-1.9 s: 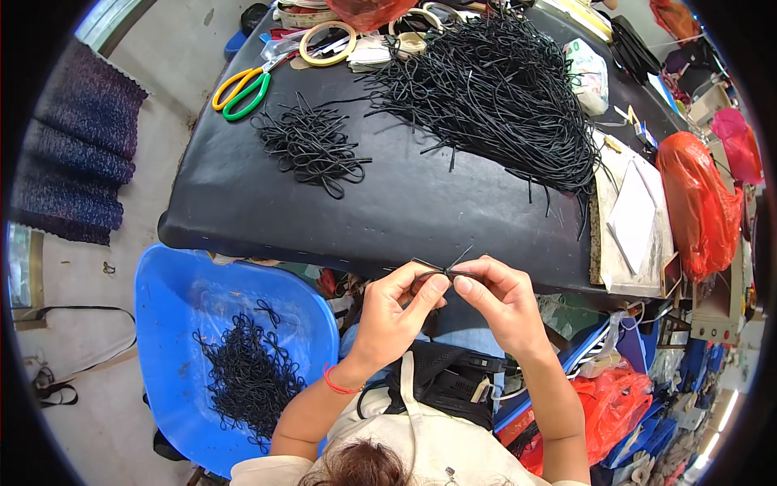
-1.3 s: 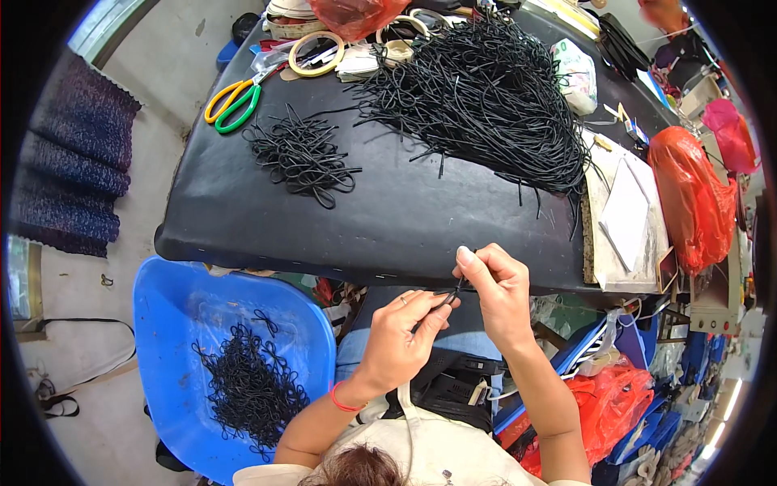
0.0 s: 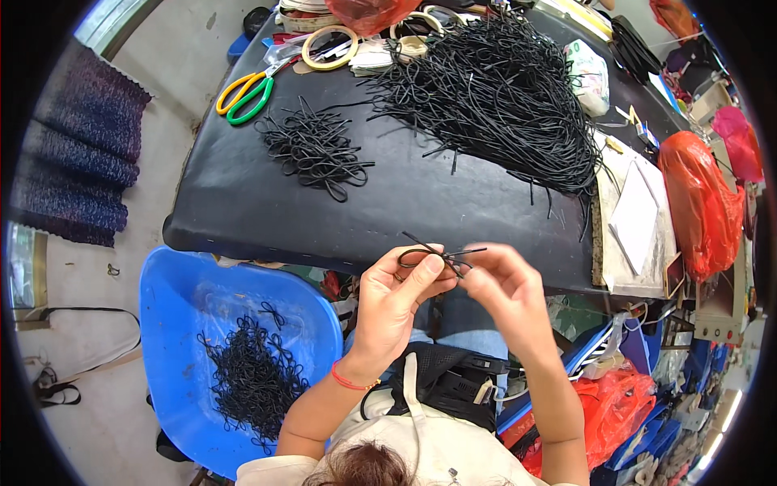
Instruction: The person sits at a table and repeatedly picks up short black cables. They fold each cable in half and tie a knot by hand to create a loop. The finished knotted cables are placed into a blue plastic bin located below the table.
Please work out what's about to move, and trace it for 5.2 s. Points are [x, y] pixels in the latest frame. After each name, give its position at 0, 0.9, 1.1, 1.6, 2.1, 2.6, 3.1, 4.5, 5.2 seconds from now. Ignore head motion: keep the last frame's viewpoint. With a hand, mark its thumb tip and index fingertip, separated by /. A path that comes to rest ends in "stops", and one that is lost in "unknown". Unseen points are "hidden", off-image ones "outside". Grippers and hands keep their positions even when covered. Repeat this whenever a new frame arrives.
short black cable: [446, 258] [460, 276] [466, 282] [459, 271] [345, 170] hidden hidden hidden hidden
short black cable: hidden hidden hidden hidden [525, 175] [448, 255] [431, 232] [438, 250] [438, 258]
left hand: [435, 262]/[442, 252] [454, 284]/[460, 275] [458, 291]/[464, 280] [445, 276]/[457, 265] [344, 179]/[331, 164] [441, 264]/[437, 248] [425, 253]/[437, 246] [428, 268]/[438, 246] [427, 269]/[427, 256]
right hand: [474, 261]/[468, 248] [474, 260]/[466, 262] [477, 254]/[473, 258] [505, 240]/[461, 260] [535, 202]/[532, 190] [469, 261]/[465, 244] [455, 246]/[455, 234] [456, 272]/[453, 261] [440, 271]/[450, 277]

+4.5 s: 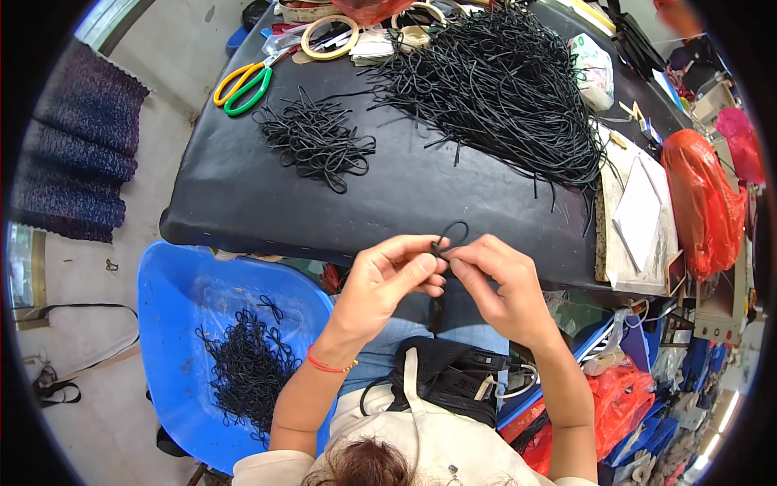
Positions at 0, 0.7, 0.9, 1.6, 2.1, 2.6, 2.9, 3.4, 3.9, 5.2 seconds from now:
short black cable: [442, 245] [442, 253] [446, 253] [445, 280] [444, 282] [450, 270] [445, 272] [445, 270] [446, 280] [459, 270]
left hand: [432, 264]/[443, 242] [431, 265]/[431, 251] [434, 271]/[431, 258] [439, 293]/[439, 285] [444, 293]/[449, 290] [442, 289]/[449, 276] [441, 279]/[445, 278] [433, 268]/[442, 263] [446, 282]/[461, 287] [430, 262]/[453, 266]
right hand: [460, 268]/[457, 257] [444, 267]/[454, 273] [439, 261]/[450, 266] [447, 260]/[450, 276] [448, 261]/[461, 284] [459, 253]/[463, 272] [454, 278]/[451, 276] [458, 290]/[445, 273] [459, 264]/[445, 263] [499, 244]/[465, 262]

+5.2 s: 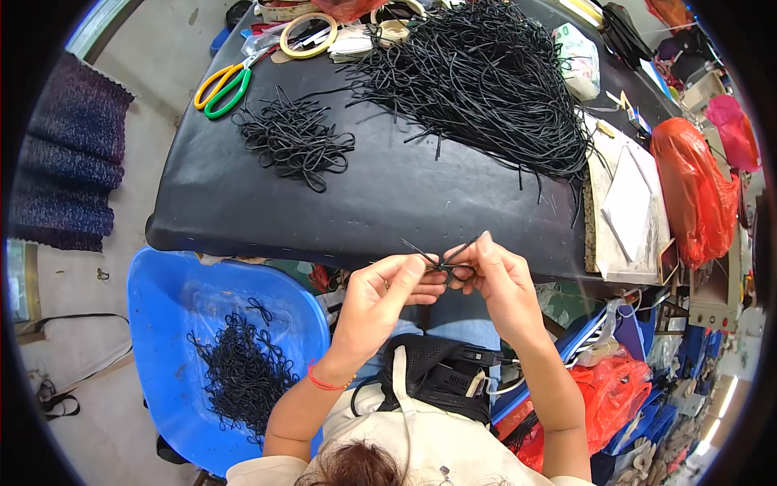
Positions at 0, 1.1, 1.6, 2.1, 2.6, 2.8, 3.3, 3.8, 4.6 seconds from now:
short black cable: hidden [442, 252] [403, 237] [365, 238] [415, 252] [419, 254] [424, 263] stops
left hand: [411, 259]/[436, 261] [415, 262]/[424, 245] [403, 248]/[417, 241] [363, 228]/[382, 219] [406, 257]/[415, 249] [410, 266]/[419, 252] [413, 274]/[423, 248] [409, 270]/[416, 251] [415, 275]/[412, 257]
right hand: [483, 237]/[449, 256] [468, 264]/[456, 244] [425, 253]/[422, 234] [438, 263]/[436, 245] [432, 265]/[432, 253] [434, 263]/[437, 251] [445, 265]/[447, 256] [426, 301]/[417, 279] [428, 280]/[434, 278]

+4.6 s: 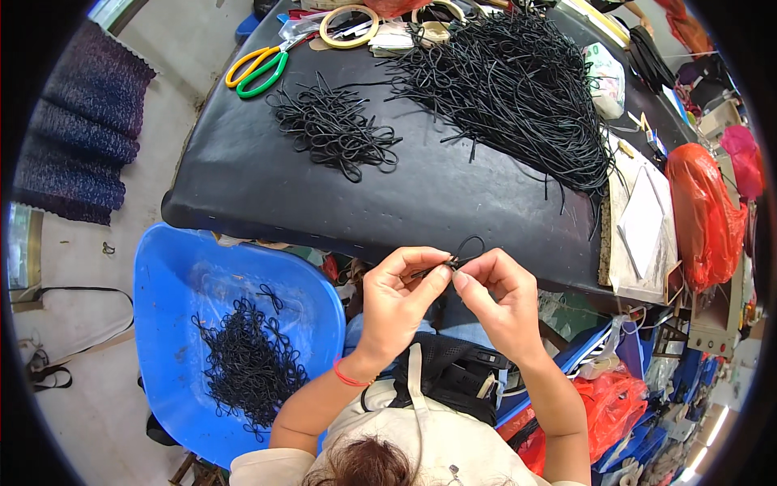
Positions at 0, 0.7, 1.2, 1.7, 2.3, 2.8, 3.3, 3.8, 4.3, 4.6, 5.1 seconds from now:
short black cable: [454, 261] [471, 286] [466, 288] [476, 280] [462, 271] [452, 260] [476, 294] [476, 278] [481, 274] [469, 268] [463, 269]
left hand: [445, 272]/[443, 254] [466, 299]/[461, 281] [462, 298]/[456, 288] [467, 295]/[468, 285] [460, 277]/[461, 282] [452, 258]/[465, 258] [468, 286]/[484, 289] [470, 286]/[478, 273] [472, 283]/[475, 267] [462, 270]/[466, 271] [425, 243]/[451, 258]
right hand: [457, 278]/[462, 277] [469, 252]/[470, 257] [467, 269]/[475, 288] [479, 245]/[489, 269] [473, 283]/[466, 276] [497, 270]/[492, 261] [493, 244]/[470, 263] [486, 266]/[482, 264] [504, 247]/[498, 251] [477, 270]/[479, 279] [520, 238]/[475, 257]

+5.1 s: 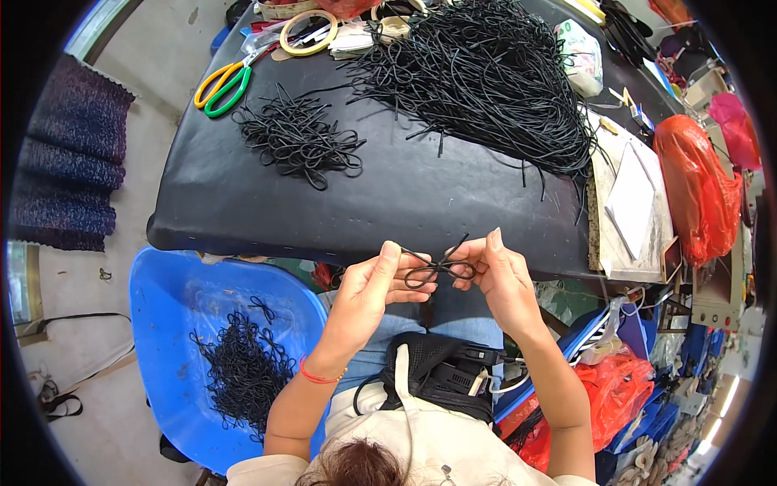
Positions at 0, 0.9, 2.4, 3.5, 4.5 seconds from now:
short black cable: hidden hidden [414, 246] [423, 263] [438, 281]
left hand: [394, 245]/[426, 257] [406, 240]/[409, 211] [406, 254]/[421, 249] [411, 272]/[416, 252] [434, 293]/[434, 279]
right hand: [496, 230]/[452, 253] [490, 209]/[488, 201] [439, 261]/[436, 247] [433, 289]/[424, 282] [439, 248]/[443, 258]

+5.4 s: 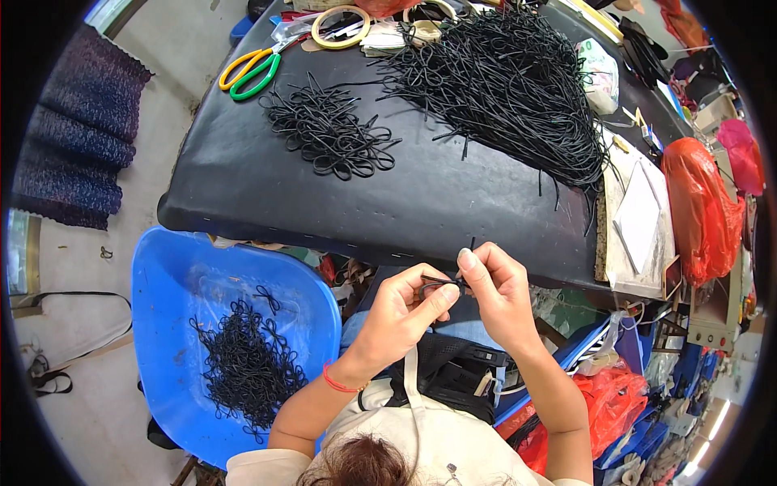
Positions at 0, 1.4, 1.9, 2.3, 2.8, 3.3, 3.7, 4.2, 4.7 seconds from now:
short black cable: [458, 281] [445, 264] [440, 254] [454, 280] [442, 251] [463, 265] [459, 261] hidden hidden
left hand: [453, 290]/[454, 292] [436, 274]/[438, 263] [432, 253]/[448, 240] [449, 275]/[466, 281] [432, 254]/[446, 246] [456, 269]/[458, 263] [408, 244]/[451, 251] [339, 151]/[330, 131] [434, 235]/[440, 213]
right hand: [464, 254]/[466, 275] [457, 273]/[453, 267] [467, 275]/[462, 265] [467, 247]/[452, 260] [493, 230]/[463, 237] [474, 245]/[475, 263] [514, 232]/[472, 252] [520, 147]/[523, 142] [520, 166]/[520, 158]

